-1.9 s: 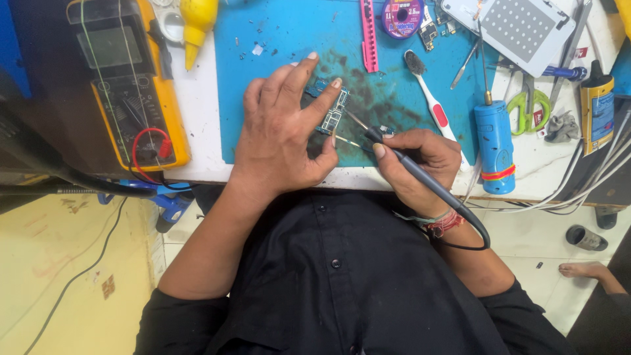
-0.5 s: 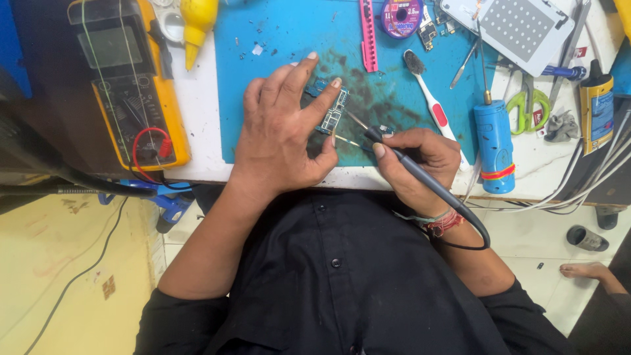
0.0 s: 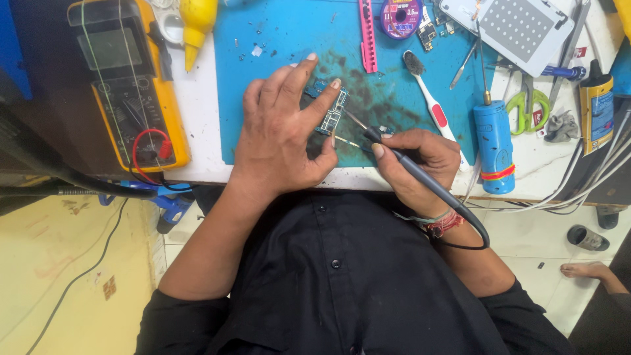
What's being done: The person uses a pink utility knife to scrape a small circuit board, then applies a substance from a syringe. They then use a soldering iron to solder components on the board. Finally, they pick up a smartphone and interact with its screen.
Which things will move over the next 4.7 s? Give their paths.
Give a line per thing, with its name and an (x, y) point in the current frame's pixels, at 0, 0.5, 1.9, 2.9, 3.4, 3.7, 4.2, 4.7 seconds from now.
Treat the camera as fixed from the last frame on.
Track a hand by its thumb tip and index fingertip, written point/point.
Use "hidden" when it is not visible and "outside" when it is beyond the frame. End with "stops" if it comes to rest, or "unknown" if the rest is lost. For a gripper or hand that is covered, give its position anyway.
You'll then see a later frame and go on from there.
soldering iron: (407, 163) (407, 162) (414, 160) (423, 152) (465, 104) (489, 85) (416, 121) (416, 109)
small L-shaped circuit board: (333, 111) hidden (331, 112) (319, 123) (315, 109) (316, 101) (312, 95) (310, 79)
red and white toothbrush: (432, 101) (432, 101) (432, 101) (432, 101) (495, 12) (504, 20) (515, 30) (515, 30)
right hand: (379, 146)/(385, 140) (379, 145)/(386, 140) (384, 138)/(393, 134) (392, 135)/(394, 115) (437, 82)/(444, 74) (464, 39)/(479, 26) (374, 109)/(378, 95) (371, 103)/(381, 93)

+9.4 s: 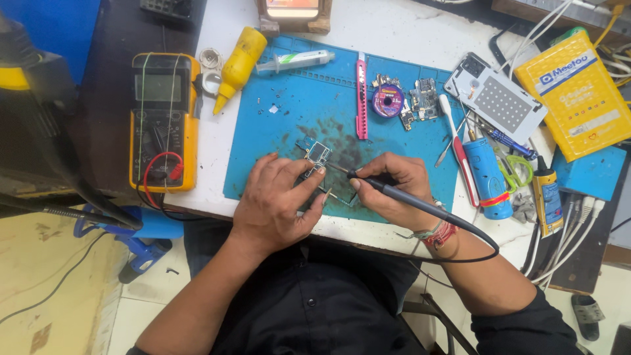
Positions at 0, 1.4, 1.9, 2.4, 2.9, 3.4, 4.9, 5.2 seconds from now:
soldering iron: (389, 191) (440, 157) (410, 159) (398, 162) stops
small L-shaped circuit board: (315, 158) (324, 148) (322, 146) stops
left hand: (322, 197)/(320, 172) (320, 124)/(320, 110) (316, 130)/(322, 116) stops
right hand: (356, 183)/(363, 179) (412, 141)/(414, 138) (374, 150)/(383, 151) (364, 155)/(373, 151) (361, 157)/(370, 153) stops

